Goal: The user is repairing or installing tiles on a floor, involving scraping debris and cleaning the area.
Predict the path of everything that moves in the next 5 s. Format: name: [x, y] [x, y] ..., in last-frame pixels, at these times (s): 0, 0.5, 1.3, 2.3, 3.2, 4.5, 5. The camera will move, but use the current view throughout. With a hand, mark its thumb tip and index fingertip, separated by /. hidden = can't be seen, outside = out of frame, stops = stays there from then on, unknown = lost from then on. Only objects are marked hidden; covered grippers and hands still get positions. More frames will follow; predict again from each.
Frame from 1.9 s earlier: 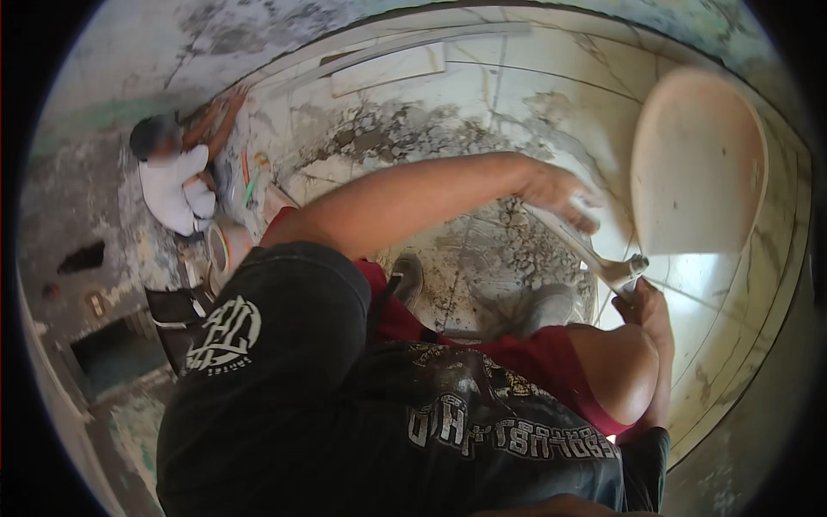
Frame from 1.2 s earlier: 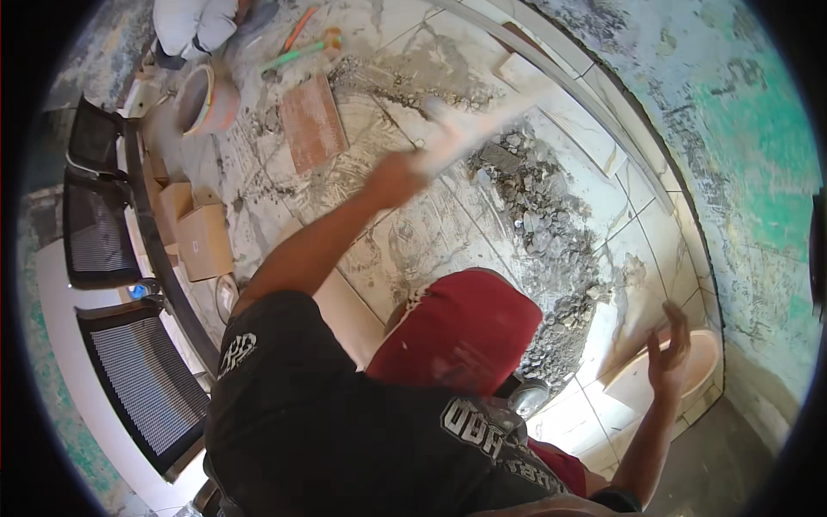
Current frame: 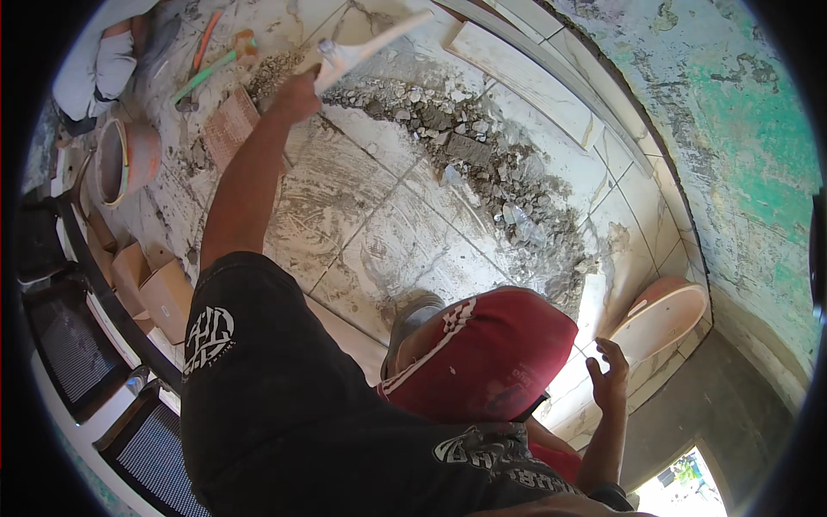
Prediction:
white floor squeegee head: [346, 57] [397, 136] [439, 94] [483, 208] [465, 228] [563, 266] [620, 197]
left hand: [310, 97]/[315, 74] [359, 175]/[369, 150] [386, 86]/[413, 80] [433, 220]/[434, 207] [432, 273]/[433, 259] [541, 251]/[553, 252] [434, 419]/[421, 365]
right hand: [590, 362]/[599, 340] [584, 361]/[595, 341] [576, 375]/[588, 357] [567, 361]/[578, 344] [581, 344]/[589, 328] [560, 283]/[570, 270] [619, 226]/[628, 223]

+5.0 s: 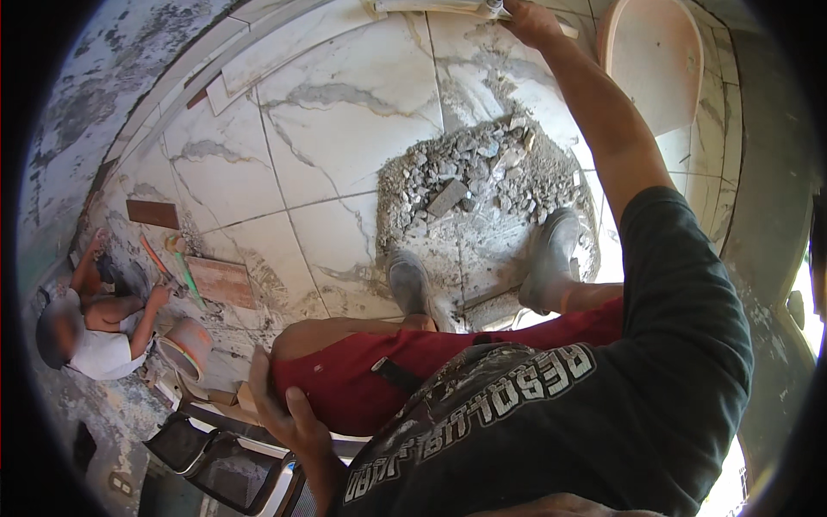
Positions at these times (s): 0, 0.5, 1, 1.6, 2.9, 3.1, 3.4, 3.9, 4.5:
white floor squeegee head: [465, 5] [481, 156] [371, 119] [357, 186] [337, 183] [333, 184] [344, 179] [418, 200] [385, 57]
left hand: [299, 386]/[270, 349] [286, 332]/[266, 300] [293, 340]/[275, 305] [356, 454]/[332, 437] [442, 502]/[421, 502] [444, 516]/[418, 512] [433, 511]/[401, 493] [379, 482]/[358, 467] [366, 454]/[343, 456]
right hand: [498, 24]/[506, 12] [506, 165]/[505, 149] [403, 112]/[389, 101] [377, 167]/[364, 172] [359, 160]/[341, 162] [356, 160]/[339, 164] [362, 158]/[347, 163] [438, 179]/[419, 183] [423, 60]/[406, 48]

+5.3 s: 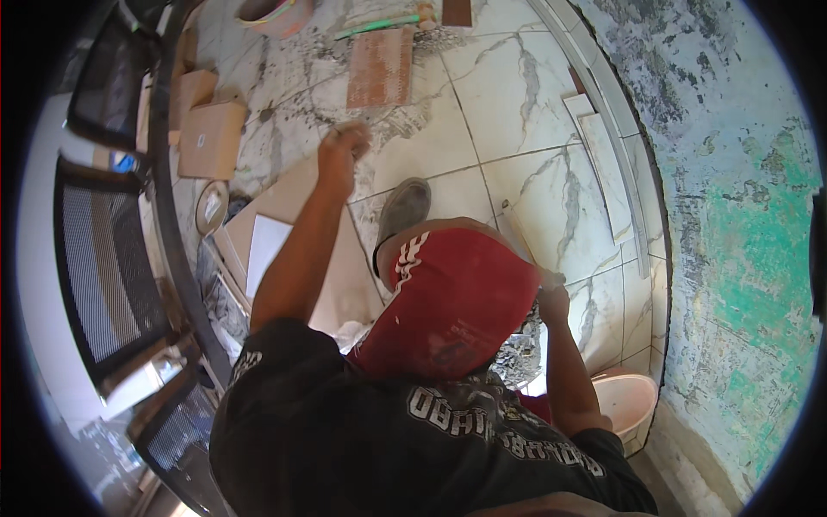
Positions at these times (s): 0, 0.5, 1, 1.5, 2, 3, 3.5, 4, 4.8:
white floor squeegee head: [532, 262] [565, 305] hidden hidden hidden [542, 286] [549, 280] [491, 218] [362, 104]
reddish rectangular tile piece: [380, 67] [381, 73] [367, 86] [240, 230] [272, 265] [272, 209] [276, 160] stops
rubber mallet with green handle: [385, 23] [385, 23] [385, 23] [385, 23] [385, 23] [378, 26] [255, 175] [257, 182] [246, 131]
left hand: [356, 131]/[362, 125] [369, 74]/[347, 81] [329, 87]/[330, 82] [225, 226]/[229, 234] [259, 267]/[251, 264] [364, 46]/[360, 39] [253, 198]/[246, 197] [275, 190]/[260, 181] [353, 135]/[345, 137]
right hand: [538, 291]/[545, 282] [542, 308]/[546, 293] [546, 299]/[548, 296] [558, 294]/[560, 292] unknown

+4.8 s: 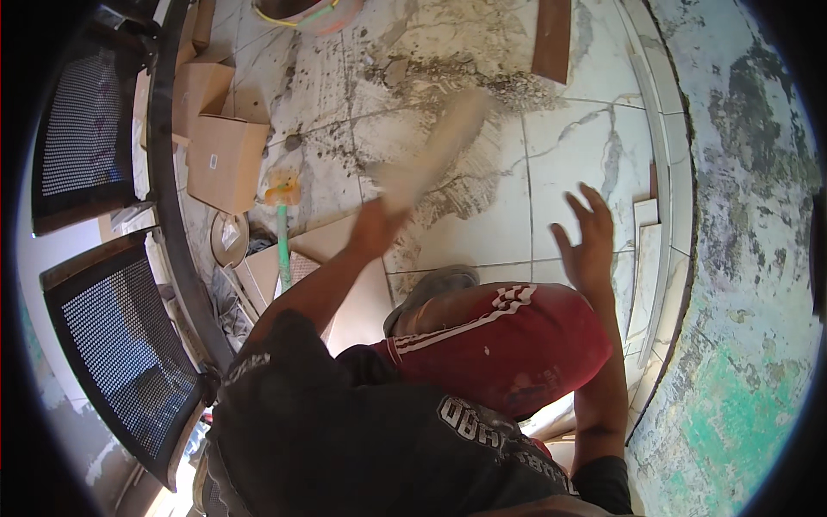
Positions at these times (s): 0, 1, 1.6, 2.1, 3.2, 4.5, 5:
white floor squeegee head: [420, 171] [289, 117] [393, 158] [397, 36] [516, 79] [370, 157] [378, 146]
left hand: [406, 214]/[395, 207] [296, 144]/[281, 128] [369, 182]/[363, 167] [373, 61]/[376, 46] [479, 74]/[493, 67] [387, 192]/[378, 176] [389, 180]/[372, 166]
right hand: [555, 229]/[566, 199] [568, 271]/[575, 256] [559, 281]/[565, 269] [567, 308]/[575, 298] [559, 333]/[565, 325] [564, 341]/[569, 332] [559, 352]/[565, 343]

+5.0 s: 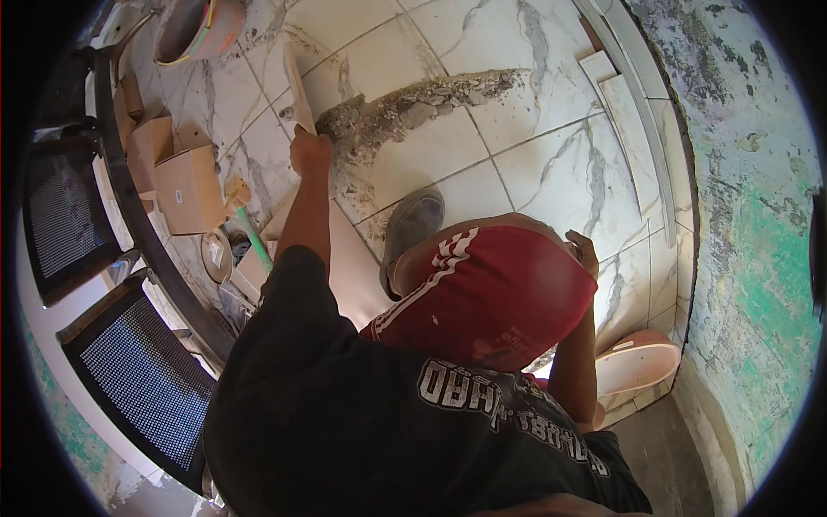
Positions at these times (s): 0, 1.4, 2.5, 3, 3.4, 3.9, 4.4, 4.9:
white floor squeegee head: [300, 114] [410, 126] [490, 112] [516, 179] [520, 229] [540, 223] [523, 166] [385, 244]
left hand: [322, 138]/[303, 134] [403, 160]/[393, 140] [451, 126]/[463, 109] [490, 181]/[502, 175] [504, 229]/[523, 219] [310, 264]/[319, 231] [290, 469]/[248, 411] [334, 389]/[275, 318]
right hand: [564, 246]/[569, 235] [549, 251]/[553, 239] [594, 285]/[599, 275] [562, 242]/[594, 215] [544, 258]/[545, 240] [576, 246]/[570, 233] [529, 208]/[552, 173] [396, 279]/[407, 260]

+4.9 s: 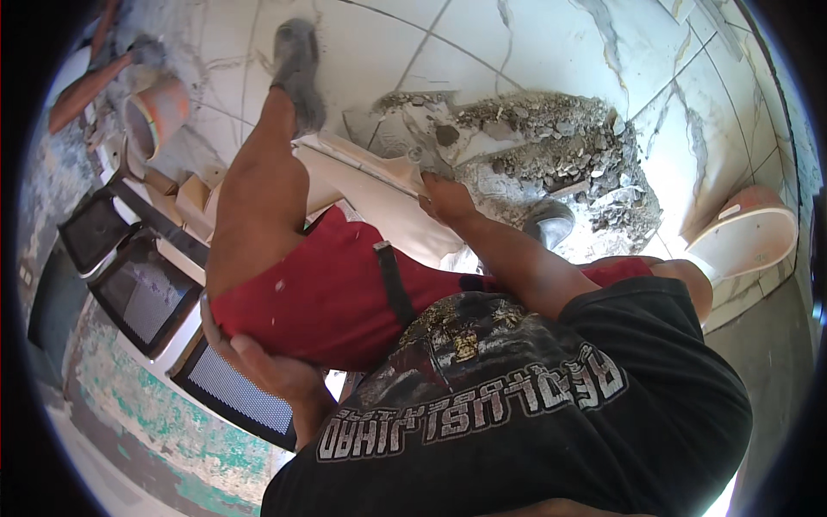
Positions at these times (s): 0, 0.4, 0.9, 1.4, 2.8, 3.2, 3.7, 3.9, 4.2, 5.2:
white floor squeegee head: [394, 171] [489, 121] [416, 120] [554, 103] [683, 247] [632, 211] [626, 308] [643, 265] [646, 294] [622, 300]
dark narrow tile strip: hidden hidden hidden hidden hidden [619, 331] [619, 331] [619, 331] [619, 331] [586, 305]
left hand: [228, 343]/[209, 299] [233, 320]/[200, 270] [243, 317]/[205, 272] [245, 310]/[205, 259] [215, 268]/[176, 222] unknown
right hand: [421, 200]/[427, 176] [506, 163]/[526, 152] [436, 158]/[452, 133] [553, 143]/[586, 140] [665, 262]/[677, 259] [612, 238]/[626, 228] [611, 301]/[619, 305] [612, 271]/[623, 272] [630, 290]/[634, 292] [561, 273]/[573, 299]

